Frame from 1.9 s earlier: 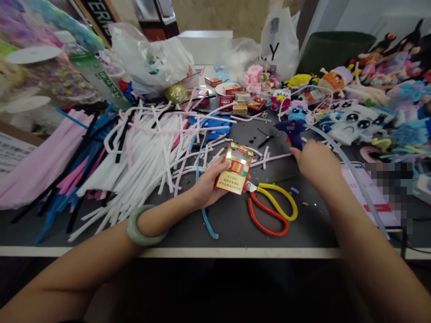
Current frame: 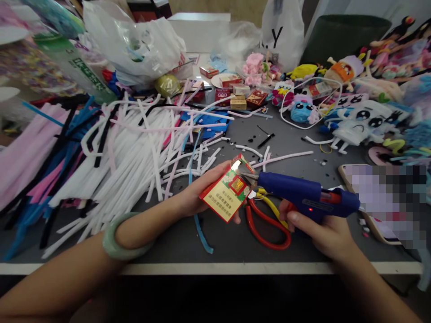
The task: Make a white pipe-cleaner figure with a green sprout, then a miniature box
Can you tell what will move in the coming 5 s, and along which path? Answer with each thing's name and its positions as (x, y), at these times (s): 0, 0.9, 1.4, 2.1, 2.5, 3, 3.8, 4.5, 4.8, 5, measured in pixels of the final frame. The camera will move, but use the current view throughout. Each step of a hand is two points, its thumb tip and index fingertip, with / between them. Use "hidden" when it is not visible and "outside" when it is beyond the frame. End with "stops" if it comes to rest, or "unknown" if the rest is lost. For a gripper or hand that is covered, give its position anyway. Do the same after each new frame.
red and yellow cigarette box: (230, 189) (231, 191) (230, 191) (229, 191) (230, 190) (229, 189) (227, 187) (225, 185) (224, 183) (223, 181)
left hand: (227, 166)/(250, 177) (230, 173)/(249, 168) (225, 173)/(248, 167) (226, 170)/(248, 165) (226, 170)/(247, 167) (225, 167)/(245, 165) (224, 164)/(246, 169) (222, 162)/(247, 168) (220, 159)/(243, 176) (217, 158)/(243, 177)

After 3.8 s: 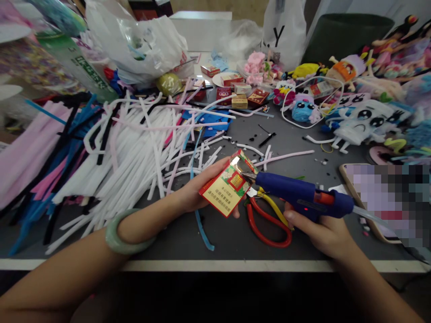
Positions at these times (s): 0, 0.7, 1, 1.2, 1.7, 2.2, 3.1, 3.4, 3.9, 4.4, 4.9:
blue hot glue gun: (304, 196) (305, 196) (306, 195) (308, 194) (310, 192) (313, 188) (308, 181) (307, 180) (304, 180) (301, 181) (299, 182)
left hand: (226, 162)/(248, 167) (224, 160)/(249, 167) (222, 157)/(244, 174) (219, 156)/(244, 175) (222, 167)/(245, 176) (233, 192)/(243, 169) (235, 194)/(245, 167) (234, 194)/(246, 167) (233, 192)/(244, 165) (232, 190)/(244, 165) (231, 188)/(242, 163)
right hand: (280, 210)/(282, 214) (281, 212)/(284, 210) (282, 212)/(284, 209) (284, 211)/(290, 213) (292, 209)/(283, 204) (301, 207)/(285, 205) (303, 195)/(293, 203) (303, 195)/(288, 202) (300, 194)/(286, 202) (298, 194)/(285, 204) (297, 196)/(286, 206)

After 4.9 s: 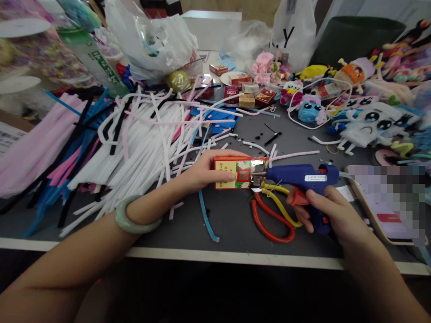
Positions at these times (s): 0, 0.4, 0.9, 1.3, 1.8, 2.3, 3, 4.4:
blue hot glue gun: (305, 179) (303, 179) (301, 180) (299, 181) (301, 184) (319, 183) (317, 180) (316, 186)
left hand: (239, 181)/(250, 159) (237, 179)/(249, 157) (237, 176)/(247, 157) (235, 174)/(244, 156) (234, 171)/(243, 155) (237, 178)/(247, 160) (238, 187)/(252, 170) (236, 185)/(249, 167)
right hand: (303, 191)/(291, 202) (300, 192)/(289, 204) (297, 193)/(289, 206) (297, 195)/(288, 206) (300, 199)/(293, 210) (313, 198)/(303, 209) (309, 193)/(299, 203) (309, 202)/(300, 211)

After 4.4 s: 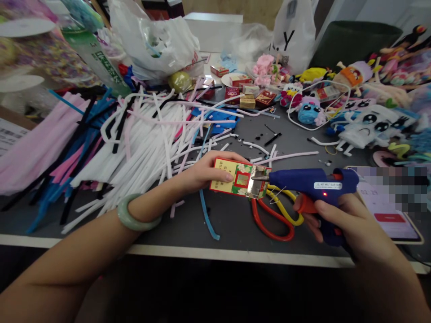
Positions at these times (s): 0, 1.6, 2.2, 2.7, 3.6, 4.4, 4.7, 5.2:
red and yellow cigarette box: (238, 179) (235, 160) (235, 165) (236, 165) (233, 167) (239, 188) (242, 193) (242, 196)
blue hot glue gun: (315, 185) (270, 119) (271, 122) (272, 128) (266, 132) stops
left hand: (237, 183)/(250, 166) (240, 178)/(231, 124) (243, 180)/(237, 137) (243, 179)/(237, 141) (238, 180)/(237, 143) (241, 198)/(254, 164) (244, 201)/(257, 168) (252, 196)/(260, 173)
right hand: (308, 200)/(300, 209) (261, 129)/(263, 137) (261, 136)/(268, 136) (269, 139)/(275, 141) (265, 141)/(272, 142) (259, 191)/(251, 173) (262, 193)/(255, 180) (263, 196)/(254, 184)

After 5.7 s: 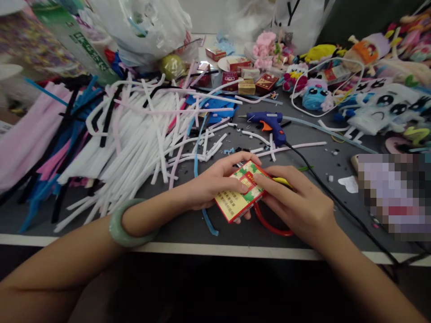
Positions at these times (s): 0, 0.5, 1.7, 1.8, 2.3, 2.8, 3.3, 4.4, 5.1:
red and yellow cigarette box: (241, 191) (240, 191) (241, 191) (242, 191) (241, 192) (240, 188) (240, 184) (239, 183) (237, 178)
left hand: (253, 191)/(258, 166) (254, 177)/(259, 166) (251, 167)/(258, 165) (252, 168)/(259, 166) (251, 167)/(259, 168) (249, 163)/(256, 162) (247, 159)/(253, 158) (246, 157)/(252, 157) (247, 167)/(248, 153)
right hand: (266, 190)/(253, 178) (264, 191)/(253, 181) (266, 190)/(253, 178) (265, 190)/(250, 178) (262, 191)/(248, 182) (262, 191)/(250, 181) (262, 190)/(253, 181) (263, 192)/(254, 183) (268, 191)/(261, 186)

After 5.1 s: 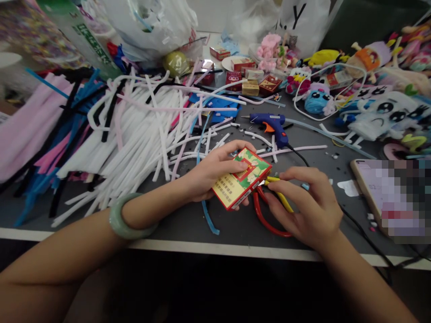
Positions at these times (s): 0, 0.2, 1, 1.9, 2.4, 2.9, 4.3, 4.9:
red and yellow cigarette box: (242, 179) (242, 178) (247, 183) (247, 185) (248, 180) (251, 183) (251, 185) (254, 188)
left hand: (252, 168)/(253, 154) (253, 169)/(252, 154) (256, 174)/(256, 159) (255, 175)/(256, 159) (250, 173)/(252, 153) (254, 184)/(259, 159) (256, 185)/(260, 163) (259, 185)/(258, 165)
right hand: (272, 192)/(267, 187) (271, 191)/(265, 186) (267, 190)/(261, 185) (264, 188)/(260, 187) (271, 189)/(268, 187) (270, 188)/(267, 185) (288, 179)/(284, 189) (403, 219)/(403, 219)

